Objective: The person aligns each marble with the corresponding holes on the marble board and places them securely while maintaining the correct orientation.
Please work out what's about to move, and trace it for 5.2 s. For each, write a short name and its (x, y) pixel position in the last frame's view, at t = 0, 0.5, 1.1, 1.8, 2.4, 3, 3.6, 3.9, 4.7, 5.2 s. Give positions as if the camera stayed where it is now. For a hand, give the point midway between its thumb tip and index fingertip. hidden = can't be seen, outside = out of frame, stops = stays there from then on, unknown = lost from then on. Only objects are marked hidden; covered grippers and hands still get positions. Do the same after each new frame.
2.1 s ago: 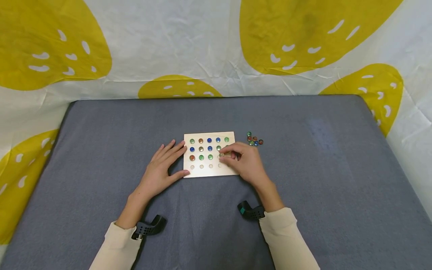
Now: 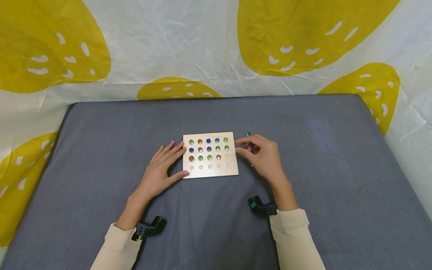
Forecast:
amber red glass marble: hidden hidden (255, 163) (254, 163) (255, 163) (257, 163) (258, 164) (258, 162) (240, 154) (232, 157)
right hand: (241, 147) (256, 149) (263, 167) (261, 164) (261, 164) (262, 163) (263, 165) (262, 162) (244, 155) (234, 158)

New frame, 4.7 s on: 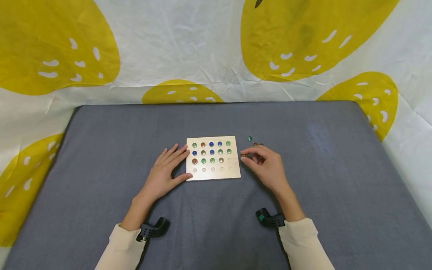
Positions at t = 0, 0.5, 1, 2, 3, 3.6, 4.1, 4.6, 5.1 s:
amber red glass marble: (243, 156) (235, 159) (231, 160) stops
right hand: (246, 157) (237, 160) (235, 162) (234, 160) (234, 160) (245, 149) (254, 141) stops

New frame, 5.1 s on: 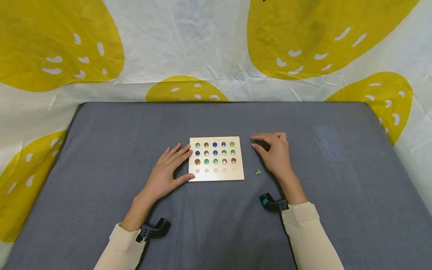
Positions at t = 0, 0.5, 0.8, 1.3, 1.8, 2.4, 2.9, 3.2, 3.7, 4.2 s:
yellow-green glass marble: (258, 172) (258, 172) (258, 172) (258, 172) (258, 172) (258, 171) (244, 169) (229, 168) (204, 173) (196, 175)
right hand: (257, 141) (257, 142) (257, 142) (260, 144) (257, 166) (260, 174) (245, 172) (229, 171) (205, 176) (196, 177)

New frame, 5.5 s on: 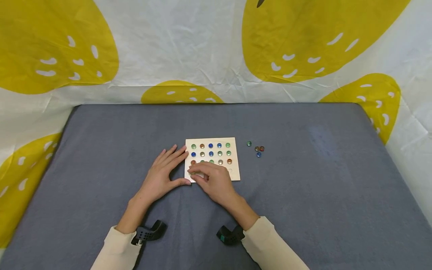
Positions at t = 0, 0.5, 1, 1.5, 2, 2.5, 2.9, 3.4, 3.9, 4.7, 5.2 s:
green glass marble: (249, 143) (249, 143) (249, 143) (249, 143) (249, 143) (249, 144) (247, 146) (247, 147) (247, 146) (248, 143) (234, 146)
right hand: (193, 175) (193, 174) (199, 167) (243, 143) (257, 141) (254, 144) (252, 146) (252, 147) (252, 146) (252, 143) (237, 146)

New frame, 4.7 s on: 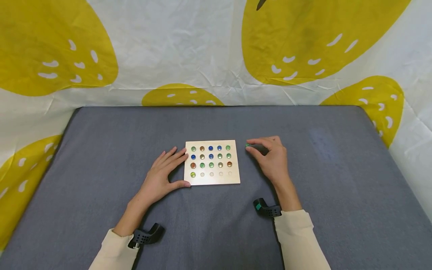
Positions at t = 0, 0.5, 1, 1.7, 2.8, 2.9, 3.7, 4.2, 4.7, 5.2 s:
green glass marble: (248, 146) (234, 148) (215, 159) (201, 173) stops
right hand: (252, 145) (236, 148) (217, 160) (203, 174) (207, 174) (209, 173) (266, 153) (264, 154) (262, 156) (261, 157)

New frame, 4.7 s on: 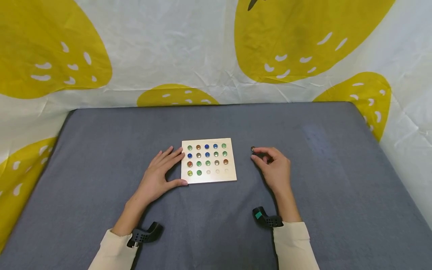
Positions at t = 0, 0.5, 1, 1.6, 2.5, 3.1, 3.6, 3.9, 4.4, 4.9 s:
blue glass marble: (254, 154) (253, 154) (251, 156) (250, 156) (238, 155) (221, 161) (209, 170) stops
right hand: (257, 153) (256, 154) (253, 157) (254, 156) (240, 156) (224, 162) (211, 170) stops

